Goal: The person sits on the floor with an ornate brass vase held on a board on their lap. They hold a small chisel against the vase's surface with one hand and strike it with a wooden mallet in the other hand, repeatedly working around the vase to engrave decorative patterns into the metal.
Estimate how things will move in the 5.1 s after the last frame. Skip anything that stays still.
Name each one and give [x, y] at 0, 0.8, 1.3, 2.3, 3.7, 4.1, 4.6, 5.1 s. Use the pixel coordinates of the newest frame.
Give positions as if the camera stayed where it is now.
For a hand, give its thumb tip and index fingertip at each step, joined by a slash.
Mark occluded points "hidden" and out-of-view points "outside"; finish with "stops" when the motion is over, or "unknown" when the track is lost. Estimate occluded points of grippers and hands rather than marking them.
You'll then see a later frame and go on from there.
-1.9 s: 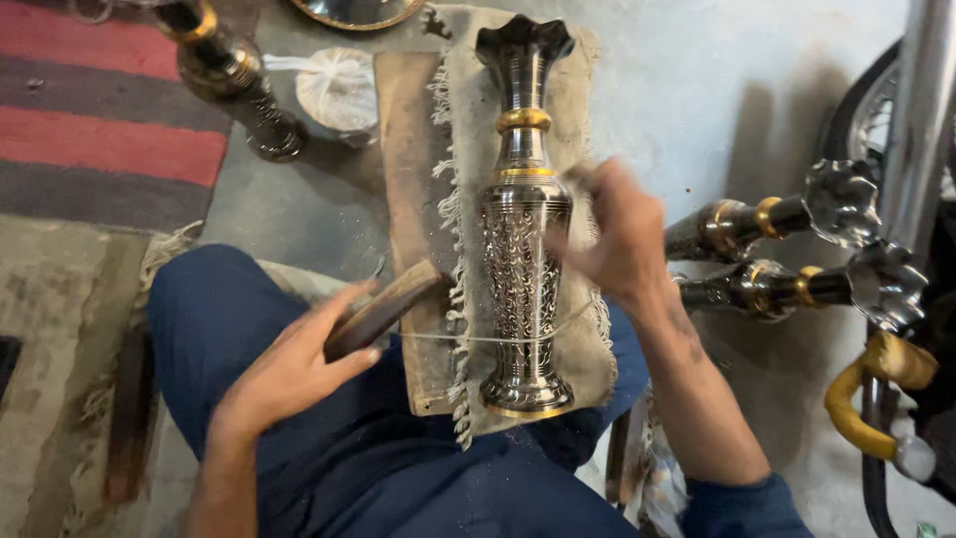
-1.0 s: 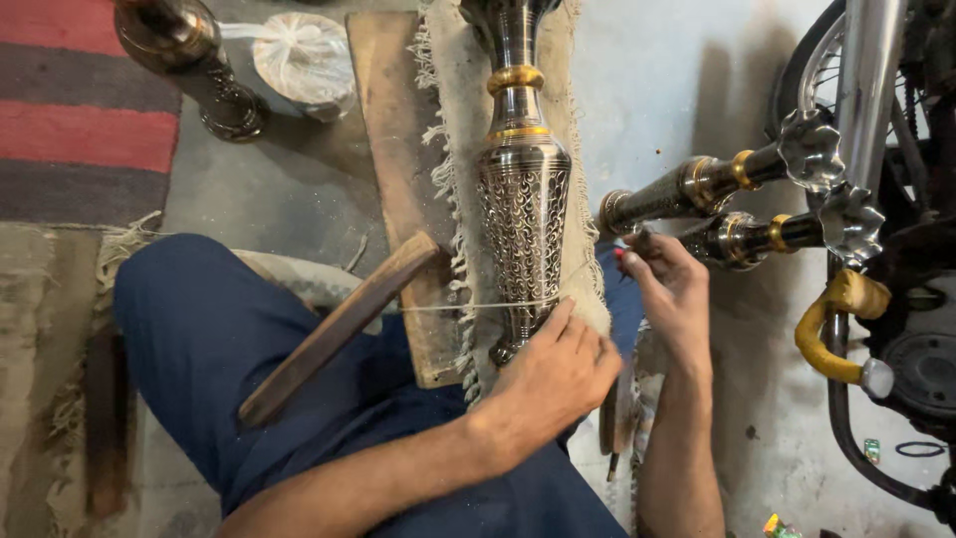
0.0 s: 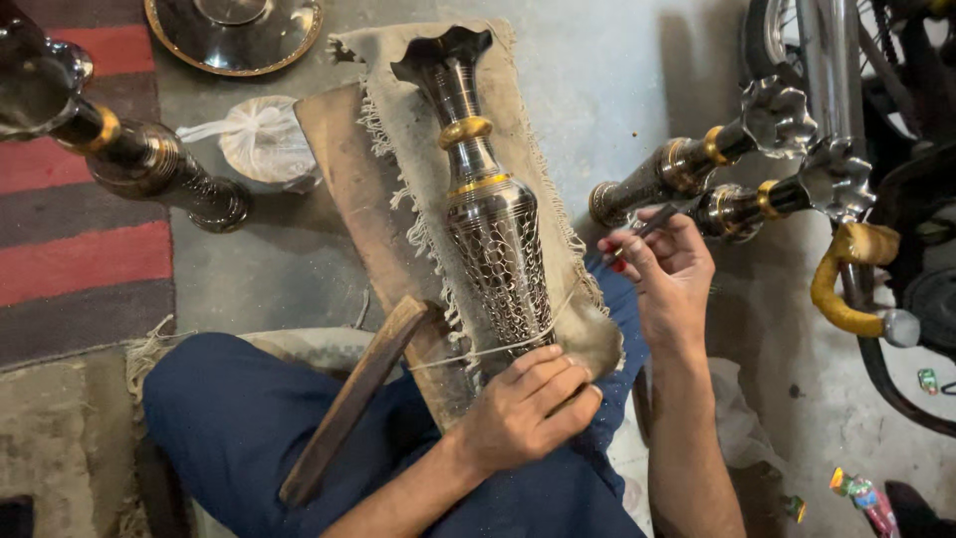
wooden mallet stick: [356, 399] [356, 399] [356, 399] [332, 343] [311, 311] [352, 297] [296, 282] [314, 281]
small metal chisel: [636, 236] [563, 193] [502, 172] [435, 243] [435, 246] [431, 236] stops
left hand: [584, 407]/[596, 392] [592, 399]/[583, 379] [565, 405]/[560, 399] [369, 417]/[343, 393] [367, 343]/[285, 307] [363, 348]/[313, 288] [348, 337]/[281, 288] [343, 324]/[271, 268]
right hand: [629, 237]/[645, 214] [555, 213]/[561, 169] [498, 203]/[490, 149] [460, 266]/[423, 235] [467, 266]/[423, 247] [460, 261]/[411, 234] [458, 253]/[415, 217] [457, 254]/[409, 220]

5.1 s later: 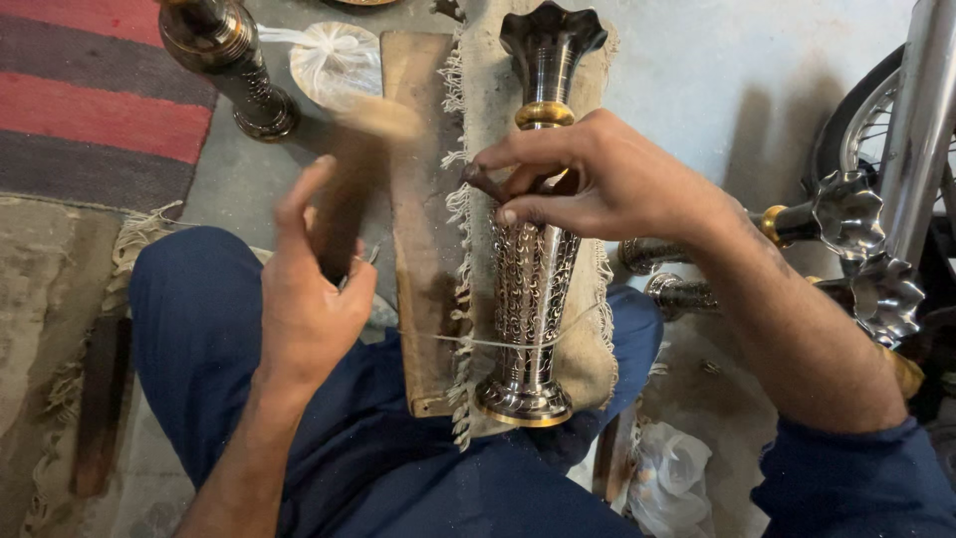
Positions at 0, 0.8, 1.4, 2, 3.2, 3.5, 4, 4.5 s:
wooden mallet stick: [344, 206] [325, 198] [324, 196] [321, 200] [421, 147] [397, 176] [422, 141] [418, 89]
small metal chisel: [487, 185] [491, 187] [495, 184] [499, 189] [555, 161] [576, 150] [564, 161] [565, 156]
left hand: [365, 251]/[319, 160] [371, 253]/[316, 179] [374, 249]/[323, 183] [376, 251]/[315, 176] [370, 191]/[403, 86] [371, 227]/[395, 126] [377, 183]/[433, 86] [396, 178]/[388, 51]
right hand: [511, 219]/[475, 166] [515, 219]/[482, 168] [519, 219]/[483, 169] [523, 223]/[480, 171] [561, 197]/[551, 134] [569, 182]/[566, 123] [559, 189]/[563, 129] [561, 185]/[563, 123]

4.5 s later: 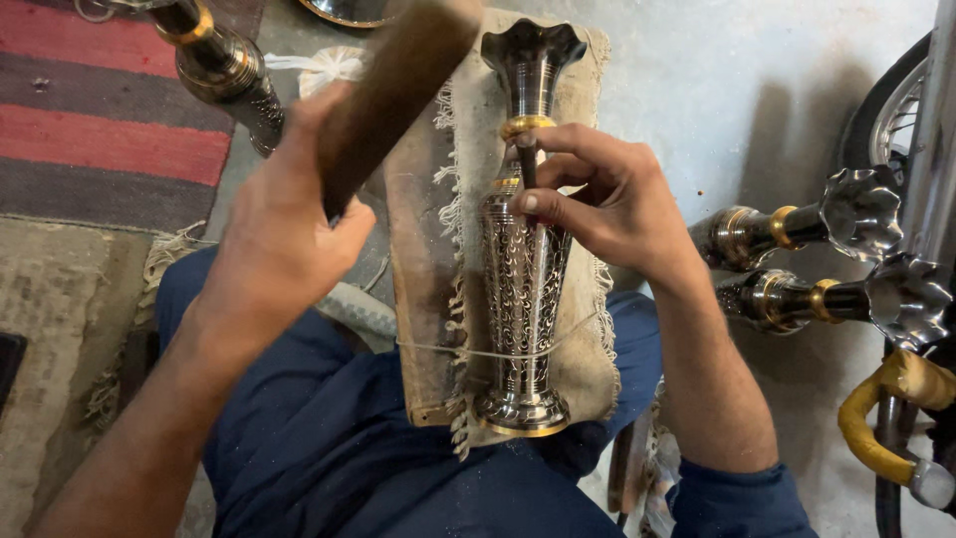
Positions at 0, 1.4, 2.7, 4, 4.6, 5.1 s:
wooden mallet stick: [373, 120] [360, 113] [425, 121] [463, 119] [471, 99] [455, 109]
small metal chisel: [529, 173] [533, 173] [587, 174] stops
left hand: [360, 203]/[338, 89] [369, 178]/[340, 62] [405, 209]/[410, 125] [409, 168]/[471, 64] [421, 150]/[484, 42] [411, 173]/[450, 70]
right hand: [526, 201]/[525, 141] [539, 207]/[529, 146] [578, 204]/[583, 148] stops

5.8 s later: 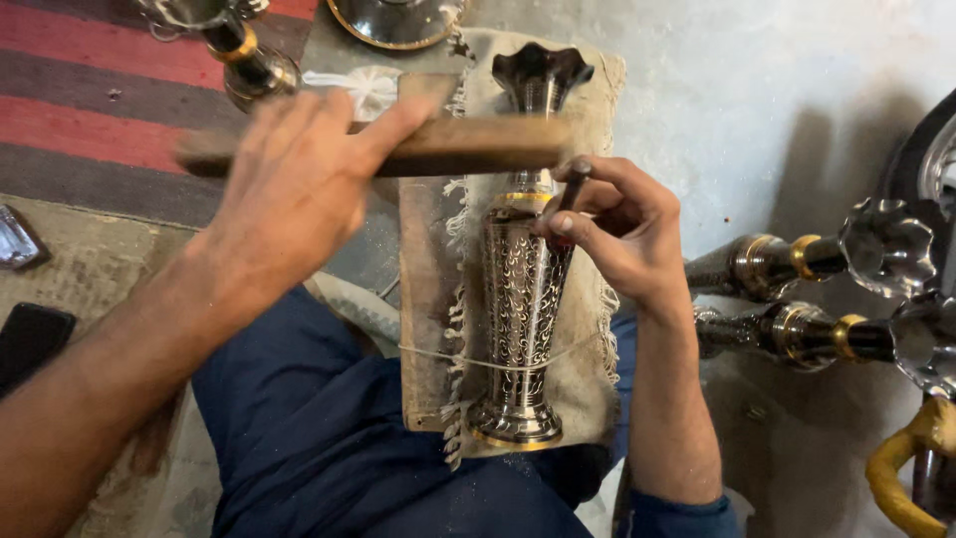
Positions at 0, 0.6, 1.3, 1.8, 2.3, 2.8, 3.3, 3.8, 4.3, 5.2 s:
wooden mallet stick: [381, 149] [364, 332] [299, 340] [335, 324] [336, 129] [333, 123] [363, 110] [338, 118] [357, 81] [336, 125]
small metal chisel: [569, 196] [660, 241] [593, 262] [514, 214] [505, 214] [513, 209] [512, 208] [517, 208] [521, 208] [539, 206]
left hand: [345, 164]/[421, 94] [382, 351]/[375, 285] [511, 451]/[514, 442] [333, 354]/[336, 325] [321, 195]/[337, 92] [307, 183]/[329, 80] [331, 170]/[347, 66] [330, 137]/[375, 72] [344, 153]/[345, 39] [326, 206]/[317, 121]
right hand: [560, 218]/[571, 168] [650, 246]/[673, 209] [579, 265]/[612, 227] [501, 234]/[514, 183] [494, 229]/[511, 186] [500, 227]/[518, 180] [500, 224]/[519, 180] [505, 222]/[525, 175] [509, 227]/[529, 178] [516, 217]/[540, 178]

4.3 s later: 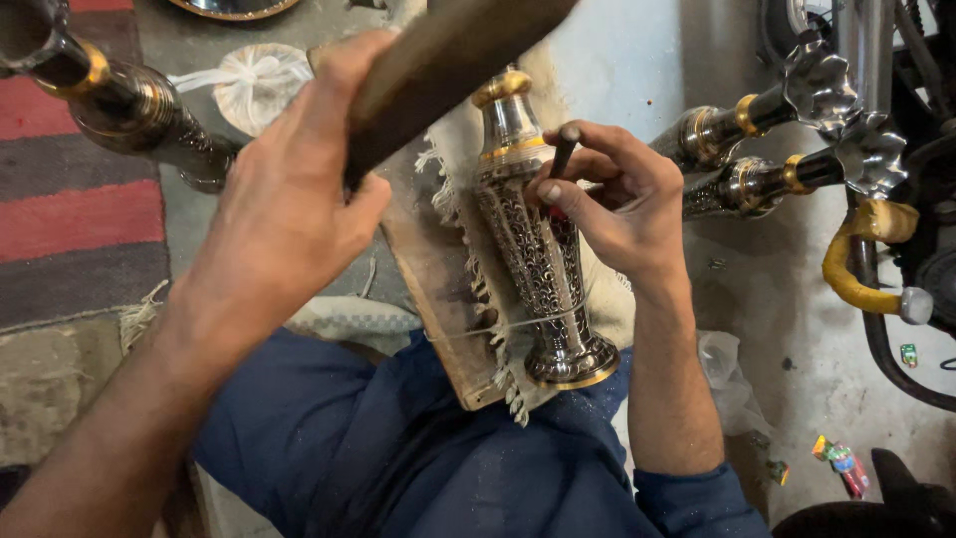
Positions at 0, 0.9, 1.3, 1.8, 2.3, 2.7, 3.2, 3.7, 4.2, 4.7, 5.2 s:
wooden mallet stick: [415, 82] [360, 141] [374, 170] [349, 186] [323, 142] [328, 141] [327, 167] [358, 131] [362, 168] [393, 330] [400, 380]
small metal chisel: [559, 163] [584, 156] [520, 167] [505, 171] [513, 160] [511, 155] [516, 161] [520, 158] [521, 163] [581, 165] [694, 182]
left hand: [389, 172]/[383, 33] [369, 236]/[330, 143] [374, 258]/[352, 187] [328, 229]/[333, 128] [331, 214]/[294, 112] [327, 207]/[293, 97] [299, 173]/[332, 98] [318, 195]/[349, 104] [323, 203]/[357, 110] [386, 375]/[378, 309] [543, 381]/[547, 346]
right hand: [550, 186]/[559, 129] [561, 174]/[576, 125] [521, 194]/[517, 138] [513, 194]/[503, 143] [511, 185]/[511, 134] [509, 182]/[509, 130] [515, 181]/[512, 128] [520, 182]/[517, 125] [526, 184]/[520, 130] [544, 222]/[582, 164] [677, 159]/[680, 174]

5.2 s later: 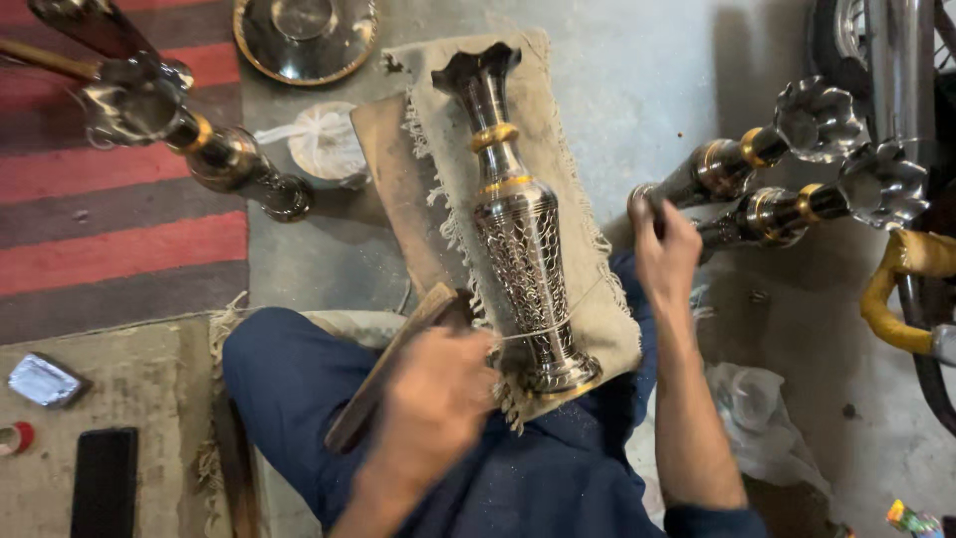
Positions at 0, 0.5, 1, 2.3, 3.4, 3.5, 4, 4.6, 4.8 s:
wooden mallet stick: [388, 371] [388, 371] [388, 371] [395, 324] [425, 100] [445, 82] [386, 110] [374, 103] [426, 88]
small metal chisel: [656, 214] [730, 329] [686, 242] [555, 164] [550, 167] stops
left hand: [485, 375]/[484, 346] [632, 390]/[622, 381] [610, 395]/[601, 387] [404, 342]/[392, 306] [385, 154]/[429, 50] [399, 161]/[434, 47] [379, 152]/[445, 63] [375, 137]/[435, 48] [378, 129]/[438, 42]
right hand: [636, 194]/[646, 207] [707, 312]/[724, 311] [688, 237]/[688, 218] [542, 184]/[552, 139] [535, 186]/[556, 146] stops

